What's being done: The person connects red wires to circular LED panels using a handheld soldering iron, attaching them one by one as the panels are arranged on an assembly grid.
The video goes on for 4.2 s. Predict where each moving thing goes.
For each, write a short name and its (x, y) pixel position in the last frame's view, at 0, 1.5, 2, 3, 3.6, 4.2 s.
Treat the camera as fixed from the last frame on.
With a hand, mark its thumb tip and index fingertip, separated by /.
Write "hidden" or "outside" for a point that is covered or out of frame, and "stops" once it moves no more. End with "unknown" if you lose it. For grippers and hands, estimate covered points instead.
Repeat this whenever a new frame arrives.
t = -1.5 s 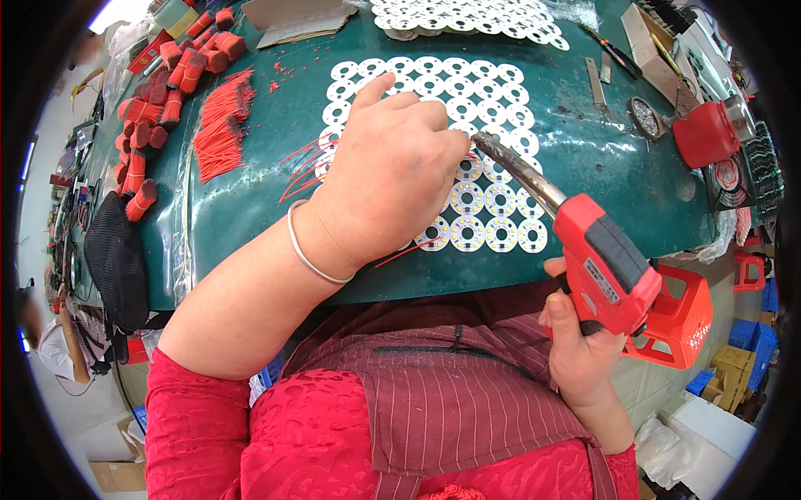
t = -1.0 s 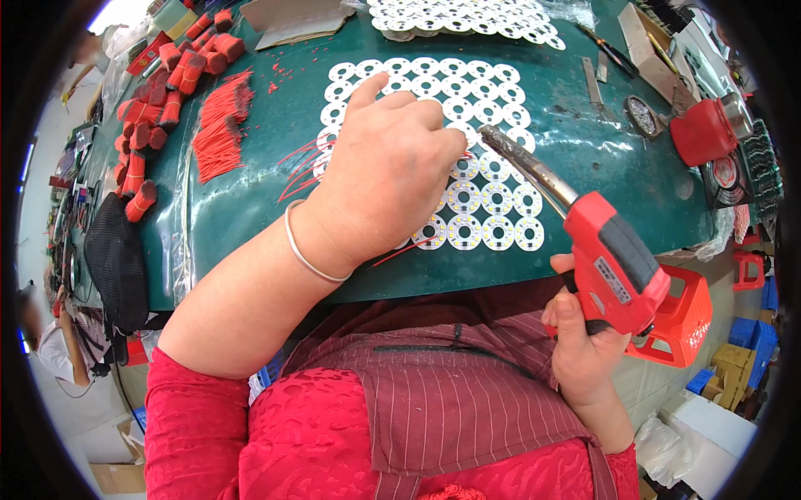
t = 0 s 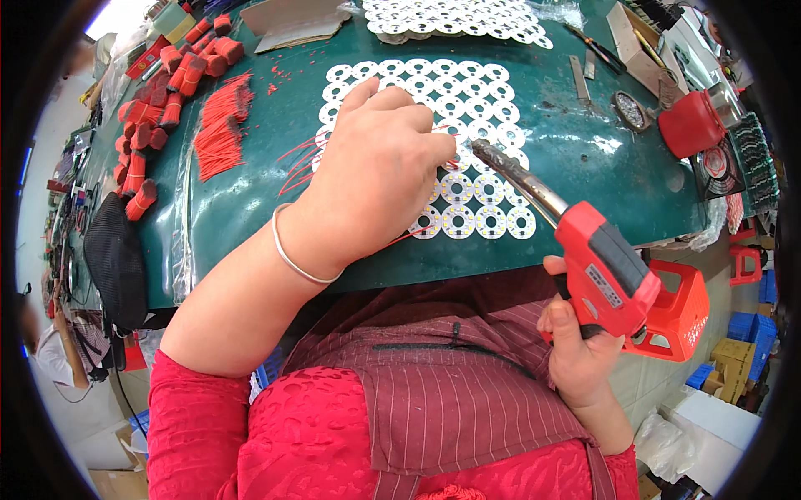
red soldering gun: (591, 246) (574, 242) (579, 240) (589, 242) (596, 254) (589, 256)
left hand: (429, 156)/(432, 161) (424, 159)/(424, 163) (425, 159)/(425, 164) (411, 154)/(413, 157) (426, 164)/(440, 162) (429, 170)/(444, 166)
right hand: (550, 306)/(571, 259) (536, 304)/(549, 275) (538, 302)/(560, 258) (553, 302)/(573, 255) (556, 313)/(583, 263) (549, 315)/(566, 280)

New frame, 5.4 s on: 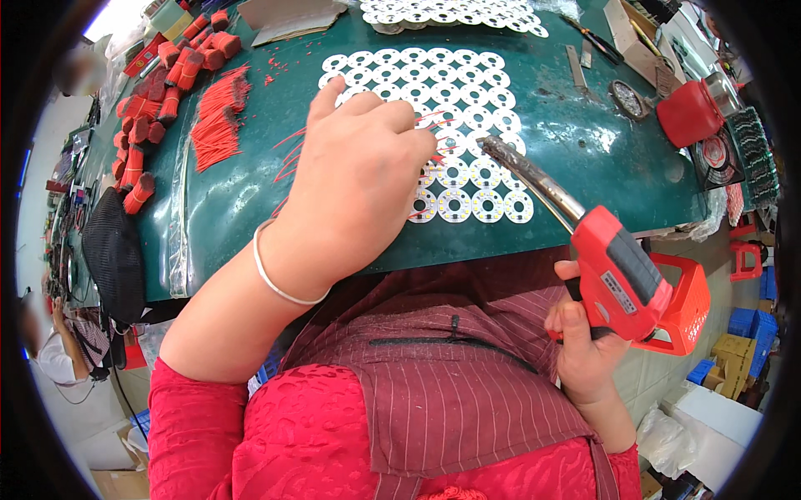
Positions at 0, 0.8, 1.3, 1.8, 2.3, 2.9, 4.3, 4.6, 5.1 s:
red soldering gun: (605, 250) (593, 263) (589, 264) (585, 262) (594, 260) (603, 265) (593, 262) (583, 259) (580, 260)
small bunch of red wires: (436, 164) hidden hidden hidden hidden (414, 169) hidden hidden hidden
left hand: (411, 154)/(422, 155) (425, 173)/(432, 176) (422, 180)/(432, 178) (419, 181)/(431, 175) (419, 182)/(431, 178) (380, 168)/(391, 167) (421, 173)/(425, 170) (420, 173)/(426, 172) (421, 191)/(440, 183)
right hand: (567, 304)/(586, 255) (554, 319)/(572, 271) (549, 319)/(558, 292) (548, 319)/(563, 275) (558, 313)/(572, 274) (563, 319)/(582, 275) (555, 320)/(572, 275) (546, 318)/(566, 271) (543, 316)/(559, 279)

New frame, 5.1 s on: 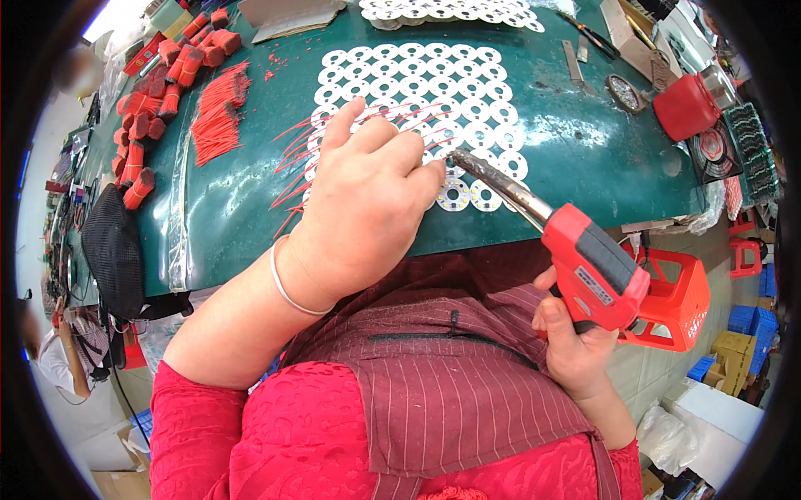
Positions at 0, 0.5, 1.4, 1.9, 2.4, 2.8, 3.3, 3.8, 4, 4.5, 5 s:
red soldering gun: (578, 247) (591, 252) (596, 261) (591, 261) (584, 262) (592, 266) (595, 269) (602, 281) (609, 285) (597, 283) (592, 282)
left hand: (418, 181)/(437, 173) (414, 182)/(437, 171) (436, 183)/(445, 176) (434, 182)/(443, 175) (434, 182)/(442, 175) (435, 182)/(441, 175) (433, 179)/(440, 175) (429, 194)/(437, 193) stops
right hand: (542, 305)/(558, 267) (553, 310)/(575, 260) (557, 318)/(579, 268) (554, 318)/(566, 286) (550, 315)/(561, 280) (553, 321)/(570, 278) (557, 322)/(580, 273) (561, 333)/(578, 289) (569, 338)/(587, 290) (558, 337)/(577, 290) (553, 335)/(569, 291)

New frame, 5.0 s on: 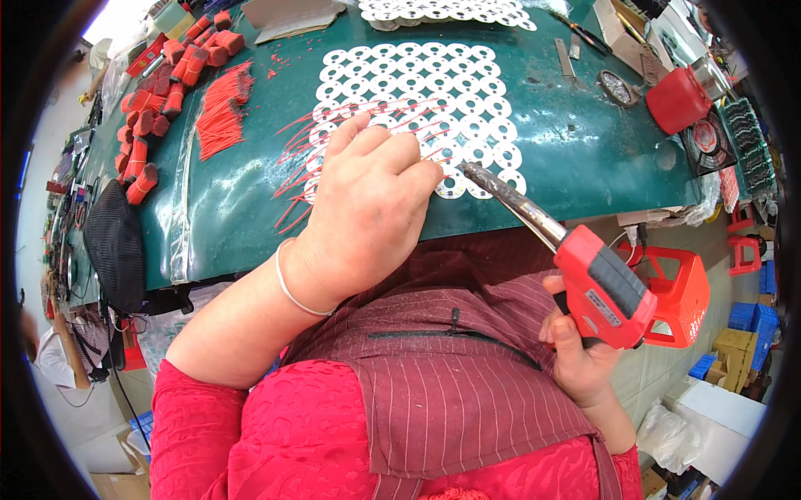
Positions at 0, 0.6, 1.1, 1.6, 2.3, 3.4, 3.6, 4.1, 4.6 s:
red soldering gun: (588, 267) (586, 266) (590, 265) (611, 257) (596, 266) (579, 268) (577, 268) (584, 270) (594, 278)
right hand: (552, 322)/(566, 277) (550, 320)/(564, 277) (553, 318)/(569, 274) (565, 311)/(585, 267) (555, 320)/(573, 275) (544, 320)/(553, 286) (543, 322)/(550, 293) (547, 322)/(559, 282) (556, 330)/(571, 286)

